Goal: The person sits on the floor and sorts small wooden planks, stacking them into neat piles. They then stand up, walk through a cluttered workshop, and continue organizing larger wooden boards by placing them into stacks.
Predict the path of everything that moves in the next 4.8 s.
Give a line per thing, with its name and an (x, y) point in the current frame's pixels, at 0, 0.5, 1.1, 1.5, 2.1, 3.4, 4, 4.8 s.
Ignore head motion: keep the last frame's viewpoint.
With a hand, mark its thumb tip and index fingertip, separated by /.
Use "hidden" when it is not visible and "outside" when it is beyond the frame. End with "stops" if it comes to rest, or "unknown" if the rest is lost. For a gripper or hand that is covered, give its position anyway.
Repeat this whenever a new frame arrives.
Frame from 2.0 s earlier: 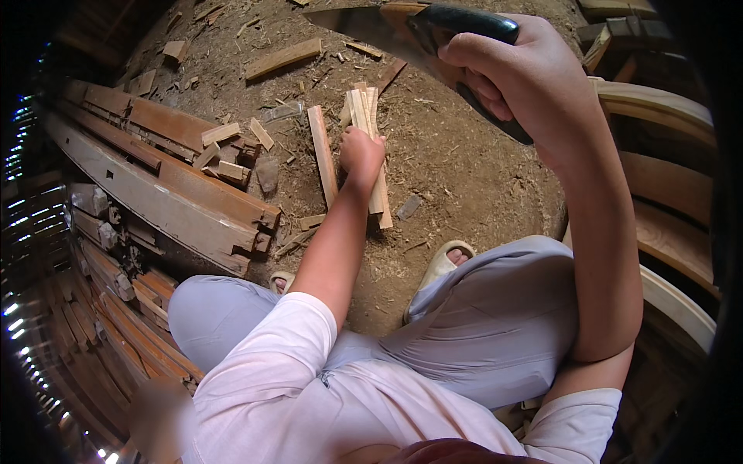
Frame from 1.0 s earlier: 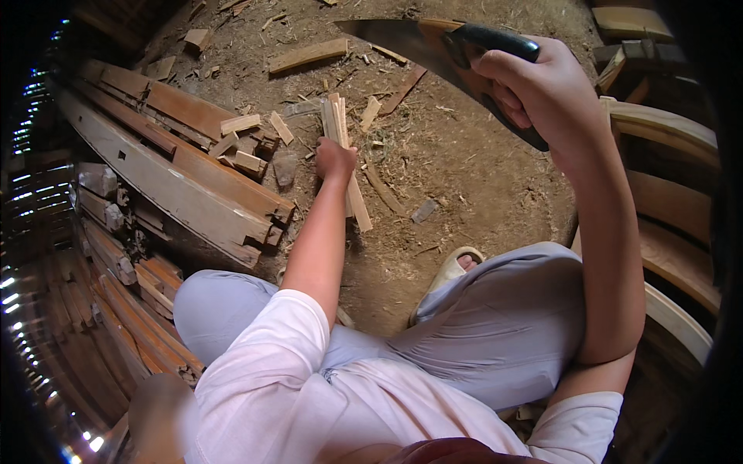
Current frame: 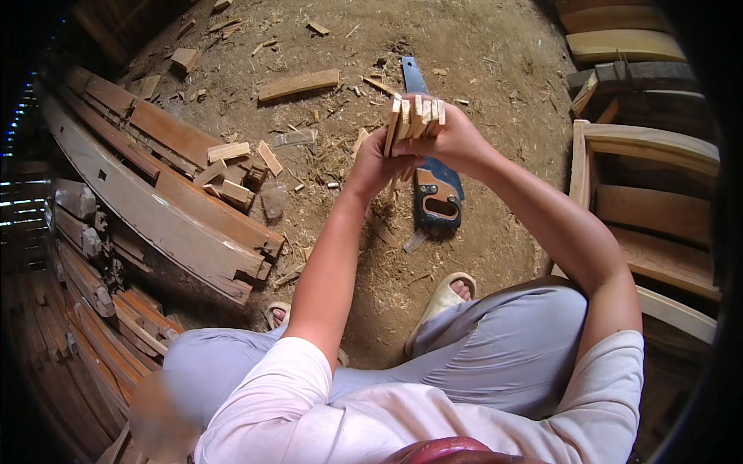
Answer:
bundle of thin wooden strips: (409, 133) (409, 149) (400, 150) (406, 151) (404, 150) (400, 149) (403, 148) (408, 146)
left hand: (421, 159)/(418, 135) (412, 171)/(414, 151) (410, 161)/(412, 141) (417, 167)/(418, 147) (417, 167)/(419, 146) (404, 163)/(405, 143) (409, 158)/(409, 141) (418, 157)/(418, 135)
right hand: (401, 152)/(399, 103) (407, 159)/(406, 136) (404, 159)/(401, 127) (411, 159)/(411, 131) (407, 158)/(409, 135) (408, 149)/(405, 123) stops

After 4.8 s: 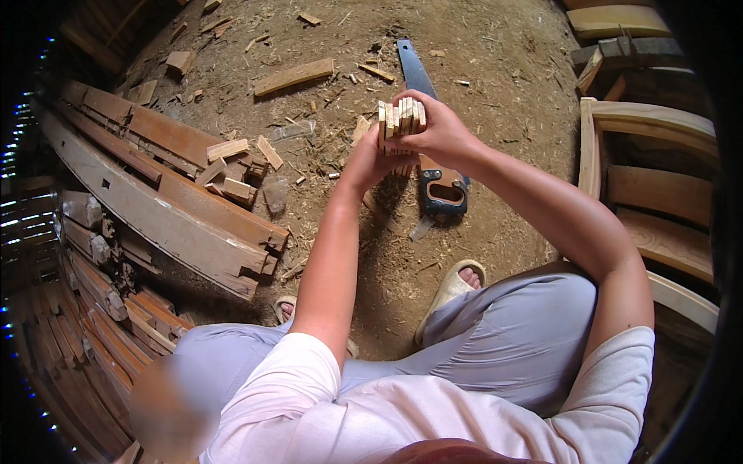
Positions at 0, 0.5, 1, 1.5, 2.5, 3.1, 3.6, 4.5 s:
hand saw with blue blade: (417, 84) (417, 84) (417, 84) (417, 84) (429, 129) (448, 97) hidden hidden
bundle of thin wooden strips: (401, 130) (412, 123) (426, 170) (427, 175) (337, 153) (351, 91) (114, 205) hidden
left hand: (413, 141)/(412, 118) (429, 158)/(417, 119) (442, 155)/(441, 137) (449, 171)/(445, 148) (318, 131)/(324, 133) (352, 54)/(355, 66) (124, 233)/(125, 232) unknown
right hand: (392, 143)/(392, 110) (404, 121)/(404, 98) (421, 107)/(427, 111) (421, 113)/(429, 122) (450, 210)/(453, 204) (464, 188)/(467, 189) (625, 335)/(626, 302) outside

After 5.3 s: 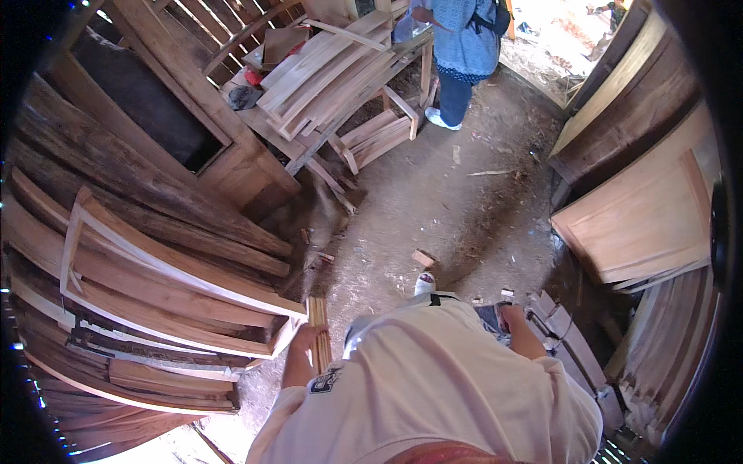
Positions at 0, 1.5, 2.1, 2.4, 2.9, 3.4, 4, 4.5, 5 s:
hand saw with blue blade: (490, 318) hidden (472, 140) (488, 136) (492, 133) (490, 138) (486, 155) (489, 163) (493, 162)
bundle of thin wooden strips: (319, 336) (325, 206) (344, 184) (353, 183) (358, 179) (363, 186) (355, 203) (353, 191) (362, 189)
left hand: (327, 327)/(326, 331) (334, 198)/(320, 207) (351, 171)/(337, 185) (360, 168)/(347, 183) (365, 168)/(351, 182) (369, 174)/(356, 190) (363, 198)/(361, 210) (362, 188)/(362, 199) (368, 184)/(372, 193)
right hand: (499, 311)/(501, 315) (479, 181)/(483, 182) (479, 139)/(482, 141) (487, 140)/(491, 144) (492, 137)/(497, 140) (493, 141)/(497, 144) (489, 157)/(495, 159) (489, 165)/(496, 168) (491, 162)/(498, 167)

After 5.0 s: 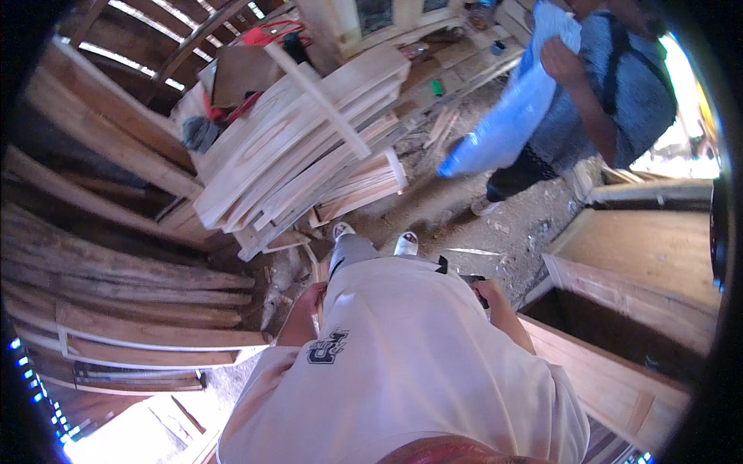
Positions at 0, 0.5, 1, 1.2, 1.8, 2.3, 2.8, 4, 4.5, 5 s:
hand saw with blue blade: (471, 284) (470, 273) (444, 255) (424, 247) (415, 236) (412, 236) (410, 233) (417, 226) (443, 294) (495, 290)
bundle of thin wooden strips: (319, 290) (321, 294) (342, 252) (350, 236) (337, 201) (330, 188) (334, 189) (350, 181) (393, 240) (361, 202)
left hand: (325, 287)/(329, 293) (328, 284)/(328, 291) (353, 254)/(337, 248) (362, 229)/(349, 225) (347, 188)/(335, 190) (339, 178)/(330, 177) (341, 175)/(326, 174) (355, 187)/(349, 179) (391, 244)/(390, 235) (361, 212)/(354, 206)
right hand: (470, 283)/(474, 290) (475, 275)/(479, 282) (446, 277)/(452, 283) (426, 274)/(431, 278) (404, 286)/(410, 289) (403, 286)/(409, 288) (399, 282)/(406, 286) (392, 275)/(397, 279) (423, 308)/(423, 319) (481, 311)/(480, 319)

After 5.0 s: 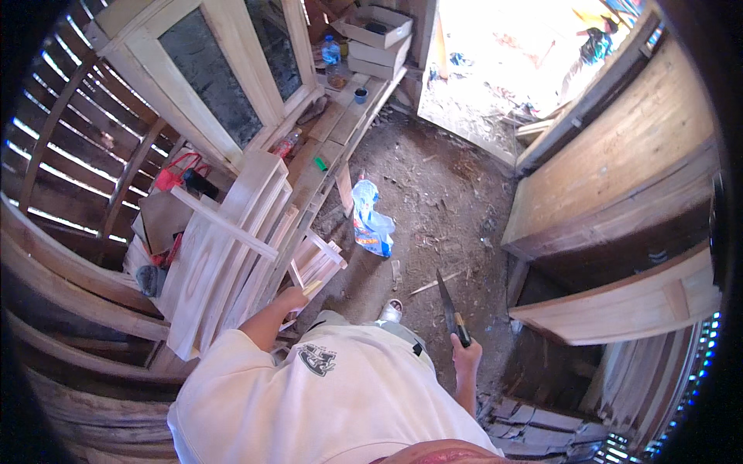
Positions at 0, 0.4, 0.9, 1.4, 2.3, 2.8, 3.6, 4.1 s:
hand saw with blue blade: (453, 313) (435, 246) (348, 150) (325, 147) (320, 146) (320, 146) hidden hidden
bundle of thin wooden strips: (305, 292) (300, 331) (315, 310) hidden hidden hidden (433, 103) (436, 92)
left hand: (309, 300)/(302, 298) (307, 336)/(300, 340) (322, 316)/(321, 325) (354, 365)/(356, 370) (343, 272)/(341, 275) (405, 190)/(401, 192) (437, 107)/(430, 109) (443, 94)/(437, 97)
right hand: (452, 337)/(456, 344) (438, 278)/(442, 273) (347, 194)/(352, 182) (307, 196)/(309, 191) (517, 276)/(516, 281) (509, 180)/(509, 183) (523, 190)/(522, 196) (528, 148)/(528, 152)

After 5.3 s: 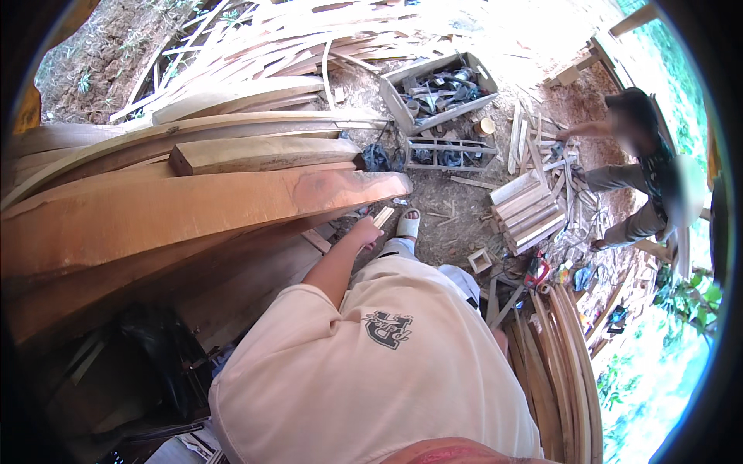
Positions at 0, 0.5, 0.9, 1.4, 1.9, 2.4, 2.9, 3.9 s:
bundle of thin wooden strips: (377, 224) (358, 232) (376, 210) (386, 190) (408, 193) (439, 187) (462, 192) (454, 191)
left hand: (382, 233)/(375, 230) (363, 241)/(358, 242) (381, 223)/(373, 226) (406, 191)/(394, 189) (419, 198)/(409, 192) (449, 194)/(441, 189) (473, 198)/(465, 192) (464, 198)/(455, 192)
right hand: (492, 323)/(490, 323) (494, 297)/(491, 298) (473, 332)/(473, 335) (432, 342)/(427, 343) (438, 336)/(433, 338) (532, 291)/(528, 291) (482, 308)/(477, 312) (504, 303)/(499, 305)

